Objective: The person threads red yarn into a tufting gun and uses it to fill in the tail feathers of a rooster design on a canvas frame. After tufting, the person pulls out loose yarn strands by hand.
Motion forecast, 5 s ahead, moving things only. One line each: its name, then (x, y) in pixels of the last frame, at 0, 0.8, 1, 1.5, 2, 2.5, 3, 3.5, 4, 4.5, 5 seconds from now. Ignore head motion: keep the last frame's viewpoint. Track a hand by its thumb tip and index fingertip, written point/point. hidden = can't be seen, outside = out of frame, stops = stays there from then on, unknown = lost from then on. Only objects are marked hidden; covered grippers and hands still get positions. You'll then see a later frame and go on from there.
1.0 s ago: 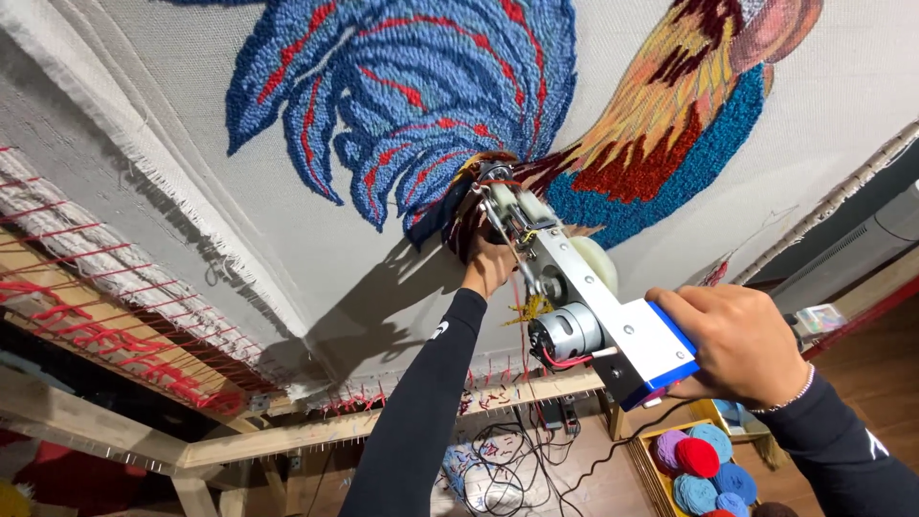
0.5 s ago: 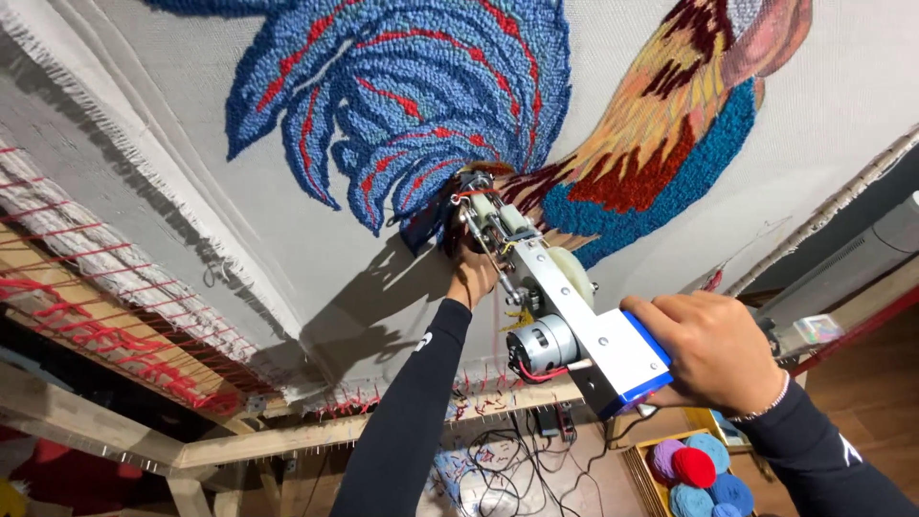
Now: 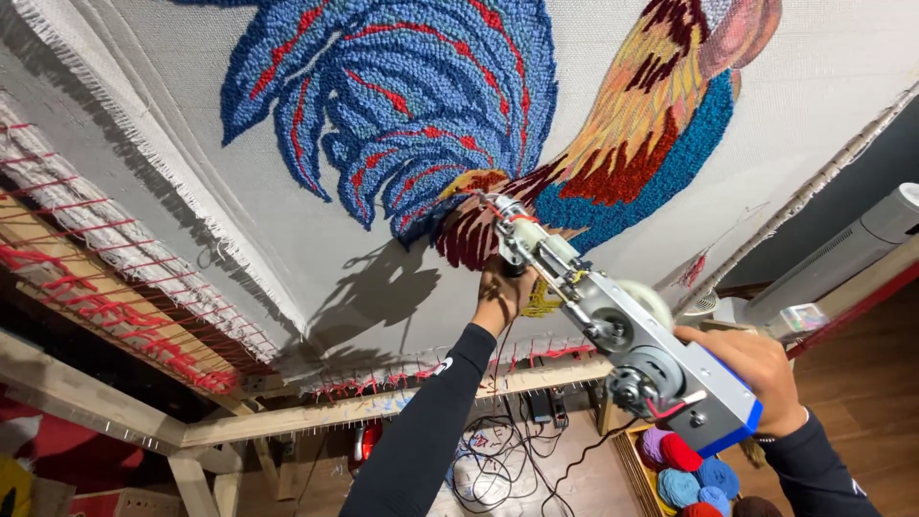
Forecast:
silver and blue tufting gun: (615, 327) (689, 307) (695, 307) (700, 319) (695, 315) (666, 317) (655, 304) (650, 298) (648, 297) (643, 291) (565, 288)
left hand: (503, 254)/(507, 251) (504, 199)/(490, 198) (503, 193)/(491, 195) (451, 188)/(436, 202) (451, 180)/(437, 198) (489, 231)/(489, 227) (555, 274)/(553, 273) (555, 276)/(555, 279) (555, 278)/(550, 281) (556, 270)/(548, 270) (525, 238)/(518, 230)
right hand: (686, 382)/(679, 330) (742, 409)/(699, 376) (756, 417)/(695, 361) (761, 429)/(704, 369) (760, 426)/(703, 371) (747, 422)/(685, 378) (740, 392)/(659, 355) (730, 383)/(658, 357) (726, 386)/(648, 352) (715, 376)/(650, 352) (582, 380)/(603, 326)

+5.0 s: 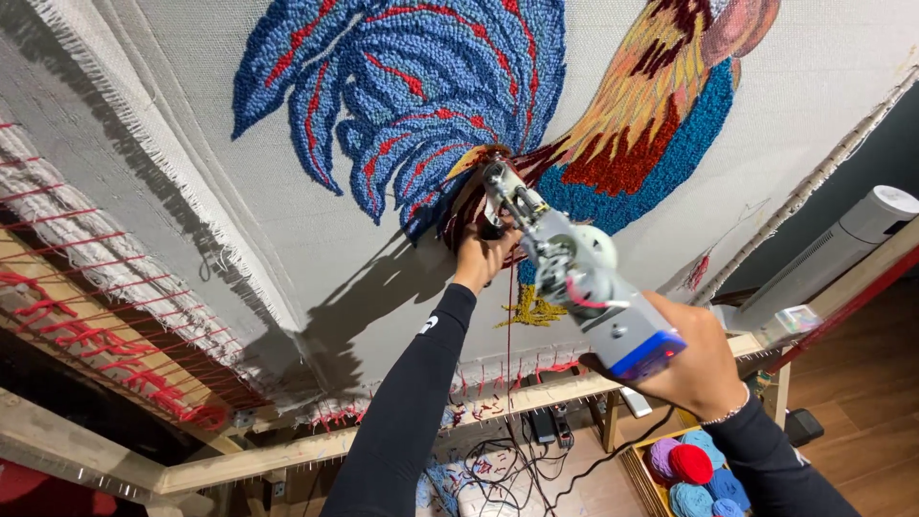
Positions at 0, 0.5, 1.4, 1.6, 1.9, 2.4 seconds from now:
left hand: (526, 231)/(518, 225) (512, 223)/(511, 214) (512, 225)/(503, 211) (502, 232)/(499, 223) (505, 231)/(489, 231) (492, 238)/(488, 226)
right hand: (606, 363)/(622, 307) (641, 358)/(633, 280) (672, 284)/(633, 251) (671, 302)/(634, 251) (643, 333)/(630, 257) (668, 314)/(626, 256)

